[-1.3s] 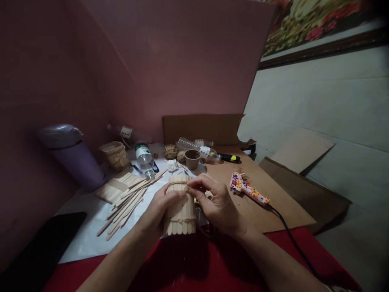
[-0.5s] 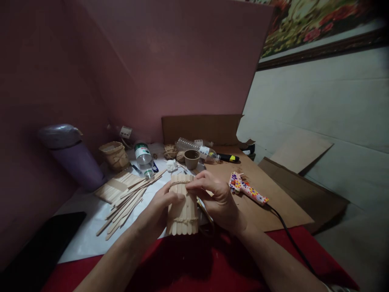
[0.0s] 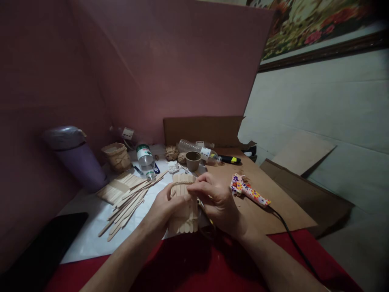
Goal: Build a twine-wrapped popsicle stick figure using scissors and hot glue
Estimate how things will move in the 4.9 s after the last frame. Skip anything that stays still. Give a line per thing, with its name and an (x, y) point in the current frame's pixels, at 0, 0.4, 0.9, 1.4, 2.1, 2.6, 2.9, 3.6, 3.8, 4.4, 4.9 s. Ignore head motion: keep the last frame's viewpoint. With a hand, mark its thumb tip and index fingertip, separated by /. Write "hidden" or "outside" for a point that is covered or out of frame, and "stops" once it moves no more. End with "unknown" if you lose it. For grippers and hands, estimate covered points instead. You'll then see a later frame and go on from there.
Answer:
twine-wrapped popsicle stick cylinder: (183, 206) (183, 203) (182, 205) (183, 205) (161, 184) (160, 184) (160, 185) (160, 182) (157, 182) (180, 192) (185, 199)
floral hot glue gun: (246, 189) (246, 189) (246, 189) (246, 189) (246, 189) (246, 189) (246, 189) (244, 188) (243, 188) (266, 176) (229, 200)
left hand: (191, 193)/(189, 183) (186, 192)/(188, 185) (188, 194)/(189, 185) (191, 194)/(191, 185) (166, 177)/(165, 174) (165, 177)/(161, 176) (165, 178)/(163, 176) (163, 177)/(165, 172) (160, 176)/(163, 172) (183, 189)/(186, 186) (189, 201)/(194, 186)
right hand: (195, 195)/(184, 191) (199, 181)/(196, 187) (194, 192)/(185, 191) (194, 190)/(189, 192) (195, 191)/(189, 193) (191, 199)/(184, 201) (193, 197)/(186, 198) (249, 196)/(242, 187) (249, 196)/(241, 186) (256, 184)/(258, 196) (223, 215)/(233, 230)

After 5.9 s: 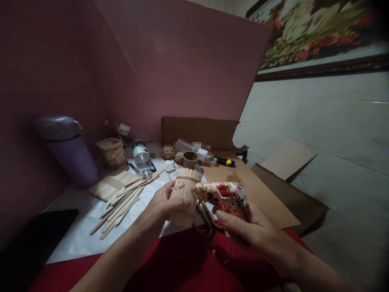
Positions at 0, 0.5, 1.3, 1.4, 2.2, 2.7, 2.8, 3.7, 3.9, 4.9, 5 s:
right hand: (216, 211)/(217, 223) (216, 209)/(219, 220) (217, 216)/(208, 210) (218, 216)/(209, 209) (218, 212)/(220, 222) (220, 210)/(224, 224) (219, 210)/(220, 221) (219, 210)/(231, 228) (219, 212)/(223, 224) (218, 208)/(226, 227) (220, 207)/(221, 220)

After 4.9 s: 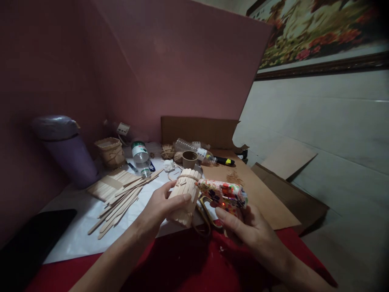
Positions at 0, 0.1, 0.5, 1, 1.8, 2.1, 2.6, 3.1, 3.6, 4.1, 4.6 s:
twine-wrapped popsicle stick cylinder: (184, 197) (184, 197) (185, 197) (185, 198) (186, 196) (184, 195) (173, 181) (150, 172) (155, 175) (173, 185) (179, 193)
floral hot glue gun: (225, 195) (224, 195) (227, 194) (226, 193) (243, 180) (246, 179) (238, 191) (243, 196) stops
left hand: (191, 194)/(189, 183) (191, 194)/(189, 184) (192, 193)/(192, 183) (191, 193)/(192, 184) (190, 191)/(190, 187) (190, 188)/(188, 185) (178, 179)/(175, 175) (158, 170)/(147, 165) (161, 173)/(152, 170) (178, 183)/(176, 183) (183, 185)/(182, 188)
right hand: (215, 208)/(224, 227) (217, 207)/(219, 220) (217, 208)/(216, 216) (215, 207)/(214, 215) (232, 193)/(237, 211) (247, 189)/(242, 184) (241, 196)/(239, 188) (186, 201)/(187, 204) (184, 190)/(181, 192) (191, 182)/(189, 182) (196, 183)/(197, 184)

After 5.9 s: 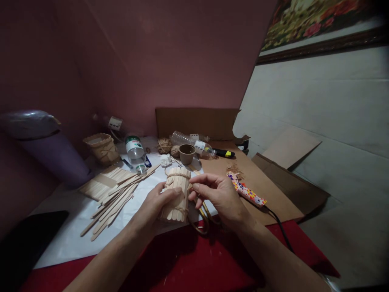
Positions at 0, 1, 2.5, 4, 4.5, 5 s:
twine-wrapped popsicle stick cylinder: (176, 195) (177, 196) (179, 200) stops
left hand: (182, 187)/(181, 184) (183, 189)/(182, 184) (186, 192)/(183, 183) stops

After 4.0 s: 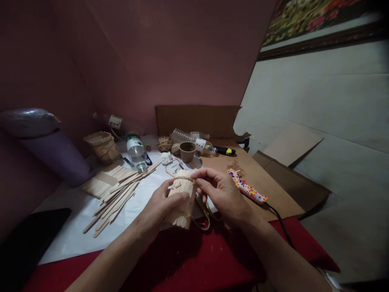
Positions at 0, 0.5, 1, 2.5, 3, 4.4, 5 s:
right hand: (195, 179)/(190, 179) (194, 182)/(193, 182) (194, 179)/(191, 178) (194, 185)/(189, 184) (193, 183)/(188, 183) (191, 185)/(186, 184) (191, 185)/(182, 184)

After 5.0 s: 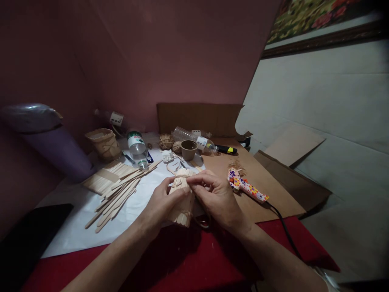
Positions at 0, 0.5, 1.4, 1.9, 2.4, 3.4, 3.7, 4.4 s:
left hand: (189, 186)/(185, 179) (189, 183)/(186, 179) (183, 183)/(185, 176) (182, 184)/(184, 175) (182, 184)/(186, 171) (186, 178)/(184, 172) (189, 178)/(185, 172) (183, 179)/(183, 173)
right hand: (193, 183)/(184, 181) (199, 185)/(185, 184) (191, 185)/(184, 181) (193, 186)/(184, 183) (197, 182)/(193, 178) (187, 189)/(192, 183) (188, 188)/(192, 184) (192, 185)/(188, 181)

